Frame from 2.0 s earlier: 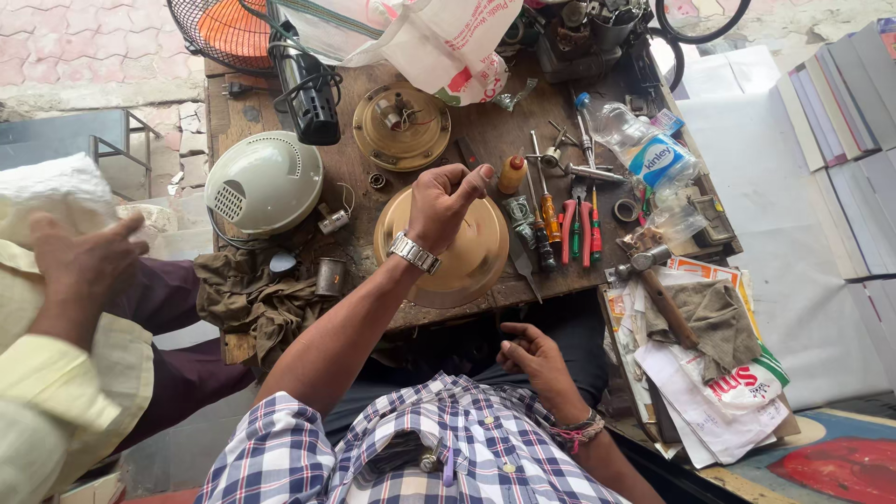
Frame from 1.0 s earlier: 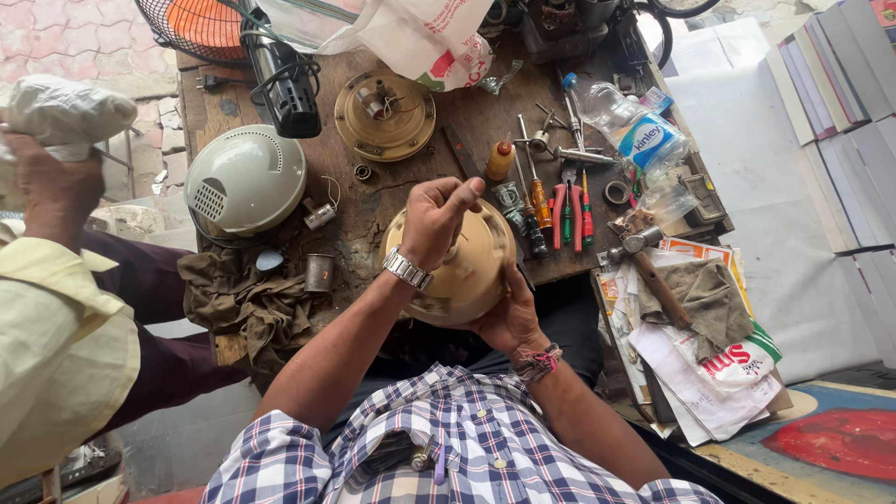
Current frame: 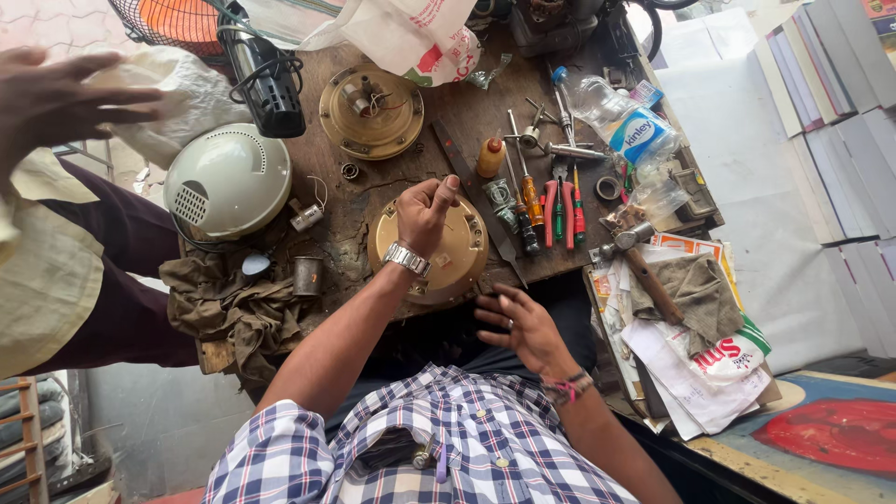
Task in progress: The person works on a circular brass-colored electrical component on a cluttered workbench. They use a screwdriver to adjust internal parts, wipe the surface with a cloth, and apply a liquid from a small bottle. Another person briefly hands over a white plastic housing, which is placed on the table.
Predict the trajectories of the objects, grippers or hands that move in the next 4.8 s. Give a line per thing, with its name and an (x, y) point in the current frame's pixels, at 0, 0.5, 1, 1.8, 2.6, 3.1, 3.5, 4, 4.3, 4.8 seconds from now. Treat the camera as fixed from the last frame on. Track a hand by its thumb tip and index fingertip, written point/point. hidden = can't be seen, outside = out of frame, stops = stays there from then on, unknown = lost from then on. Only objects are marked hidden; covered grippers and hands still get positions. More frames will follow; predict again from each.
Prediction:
left hand: (454, 179)/(454, 206) (465, 206)/(454, 202) (501, 348)/(504, 306) (447, 205)/(428, 202) (421, 194)/(425, 198) (421, 199)/(427, 203) (418, 204)/(413, 203) (442, 262)/(438, 255) (434, 267)/(430, 260) (418, 291)/(417, 280)
right hand: (506, 299)/(495, 287) (473, 328)/(465, 314) (467, 266)/(414, 286) (455, 241)/(454, 229) (429, 213)/(430, 207) (438, 251)/(440, 241) (423, 204)/(419, 202) (429, 208)/(429, 209) (446, 263)/(442, 254) (445, 283)/(444, 274)

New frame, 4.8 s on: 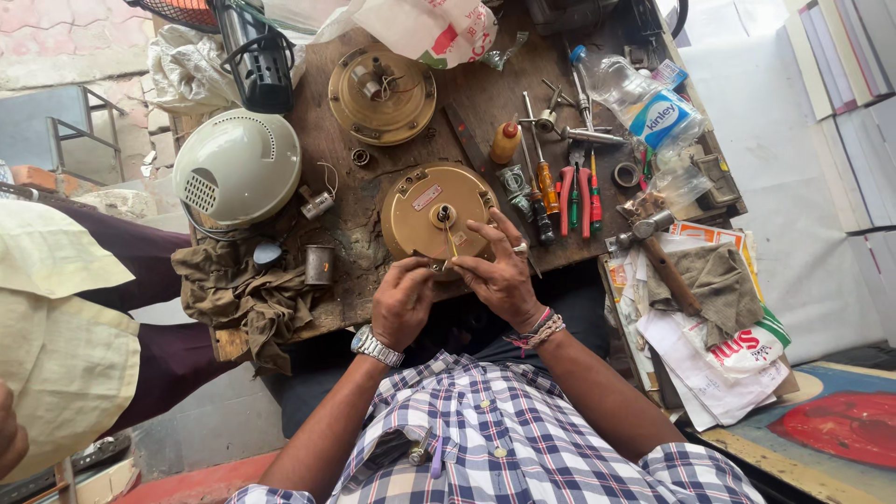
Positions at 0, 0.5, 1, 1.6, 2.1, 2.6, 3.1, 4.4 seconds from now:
crumpled dark olive rag: (242, 294) (242, 294) (242, 294) (242, 294) (242, 294) (223, 284) (239, 282) (378, 296)
left hand: (430, 279)/(430, 269) (462, 260)/(453, 241) (420, 260)/(414, 256) (407, 237)/(381, 205) (264, 275)/(226, 257) (289, 261)/(262, 243) (285, 278)/(229, 256) (376, 334)/(373, 280)
right hand: (457, 272)/(457, 262) (480, 259)/(482, 249) (489, 264)/(493, 258) (460, 294)/(486, 246) (464, 331)/(458, 318) (467, 338)/(460, 325) (458, 337)/(453, 324) (402, 367)/(370, 307)

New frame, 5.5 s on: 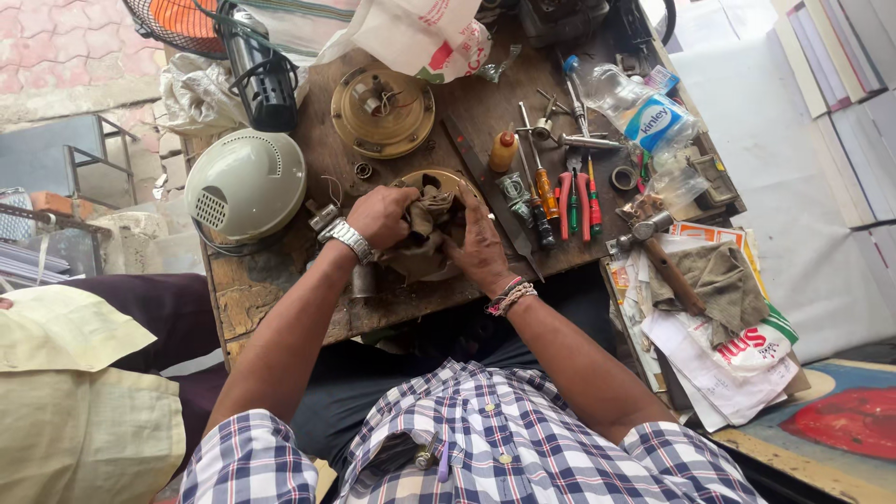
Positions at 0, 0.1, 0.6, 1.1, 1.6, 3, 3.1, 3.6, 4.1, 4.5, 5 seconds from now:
brass-colored fan motor with sticker: (434, 224) (432, 224) (430, 226) (423, 226) (413, 231) (420, 225) (417, 226) (415, 225) (416, 225) (423, 220) (423, 220)
crumpled dark olive rag: (420, 235) (418, 233) (321, 184) (411, 243) (392, 252) (394, 251) (407, 247) (407, 248) (318, 231) (465, 274) (777, 313)
left hand: (400, 218)/(411, 206) (402, 219)/(411, 203) (321, 182)/(316, 165) (396, 227)/(400, 217) (364, 245)/(376, 229) (373, 244)/(371, 221) (395, 237)/(393, 220) (406, 244)/(386, 238) (305, 242)/(291, 223) (448, 315)/(452, 267) (397, 267)/(394, 254)
right hand: (438, 241)/(464, 181) (431, 243)/(470, 181) (433, 255)/(460, 191) (422, 248)/(432, 197) (425, 239)/(418, 193) (423, 233)/(424, 194) (428, 231)/(425, 193) (434, 231)/(423, 204) (408, 243)/(423, 195) (461, 264)/(441, 246) (731, 300)/(756, 306)

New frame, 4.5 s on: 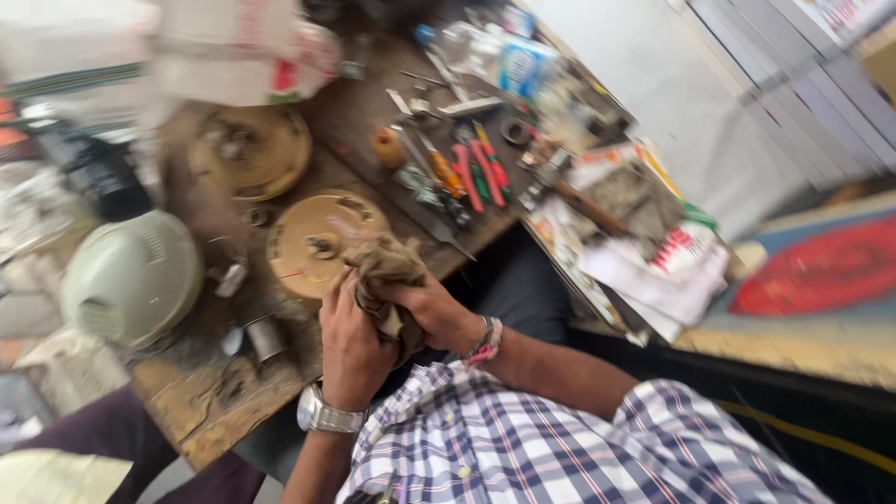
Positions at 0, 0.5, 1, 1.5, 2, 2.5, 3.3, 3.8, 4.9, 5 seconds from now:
brass-colored fan motor with sticker: (326, 248) (326, 248) (337, 249) (366, 240) stops
crumpled dark olive rag: (388, 287) (688, 211) (660, 282) stops
wooden-handled hammer: (574, 195) (574, 195) (574, 195) (574, 195) (574, 195) (574, 195) (574, 195) (575, 195) (380, 212) (375, 204)
left hand: (393, 328)/(378, 282) (321, 304)/(313, 292) (345, 245)/(318, 249) (363, 226)/(348, 233) (367, 211)/(346, 240) (308, 288)/(293, 304) (349, 299)/(315, 287) (389, 271)/(319, 230) (393, 272)/(328, 215) (393, 273)/(329, 217)
right hand: (383, 276)/(362, 265) (648, 212)/(673, 209) (585, 274)/(599, 232) (527, 291)/(534, 250) (513, 315)/(514, 271) (510, 320)/(509, 277) (502, 320)/(500, 279) (552, 200)/(564, 167) (405, 232)/(403, 195) (397, 232)/(397, 190)

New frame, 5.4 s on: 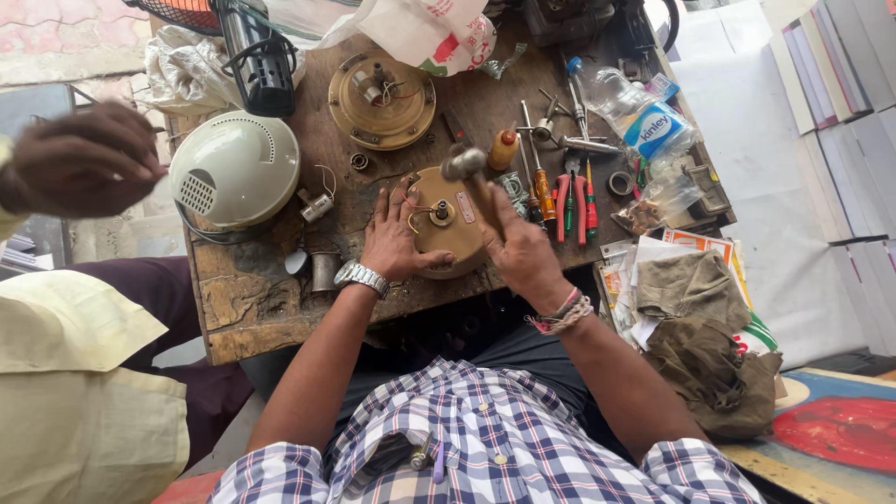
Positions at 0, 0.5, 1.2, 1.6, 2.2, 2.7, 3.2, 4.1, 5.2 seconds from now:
brass-colored fan motor with sticker: (441, 221) (447, 226) (451, 230) (450, 235) (449, 235) (451, 237) (450, 237) (450, 240) (499, 282)
wooden-handled hammer: (482, 195) (484, 219) (490, 234) (516, 220) (590, 240) (666, 276) (676, 290) stops
left hand: (451, 264)/(415, 189) (457, 264)/(413, 206) (465, 272)/(419, 214) (471, 282)/(441, 202) (467, 280)/(432, 208) (432, 229)/(425, 204) (447, 218)/(429, 217) (477, 196)/(461, 208) (522, 175)/(517, 222)
right hand: (479, 225)/(490, 183) (488, 247)/(500, 210) (491, 259)/(505, 222) (510, 256)/(531, 212) (580, 263)/(602, 230) (633, 286)/(644, 259) (507, 336)/(500, 317) (502, 348)/(496, 327) (531, 254)/(482, 241)

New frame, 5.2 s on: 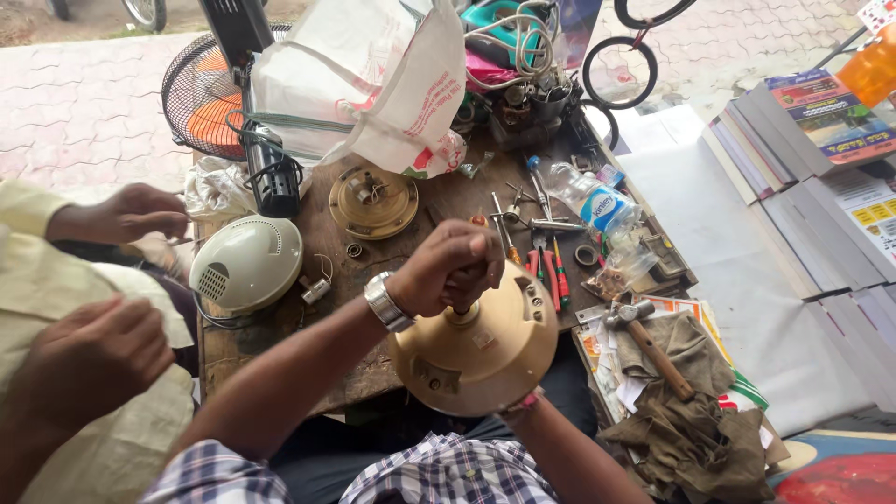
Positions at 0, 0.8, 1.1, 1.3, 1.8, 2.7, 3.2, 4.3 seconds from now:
brass-colored fan motor with sticker: (473, 337) (493, 280) (477, 261) (473, 265) (458, 271) (444, 344) (418, 292) (418, 295)
small oil bottle with red cap: (479, 223) (479, 223) (479, 223) (479, 223) (479, 223) (479, 223) (479, 223) (479, 271)
left hand: (478, 241)/(483, 283) (502, 24)/(518, 165) outside/(496, 141) outside/(497, 144) (517, 41)/(496, 170) (437, 252)/(444, 286) (435, 230)/(435, 258) (398, 325)/(401, 328)
right hand: (506, 316)/(461, 308) (428, 361)/(389, 431) (461, 337)/(424, 388) (454, 339)/(410, 381) (459, 320)/(418, 362) (494, 316)/(440, 302) (481, 326)/(450, 330) (471, 287)/(483, 256)

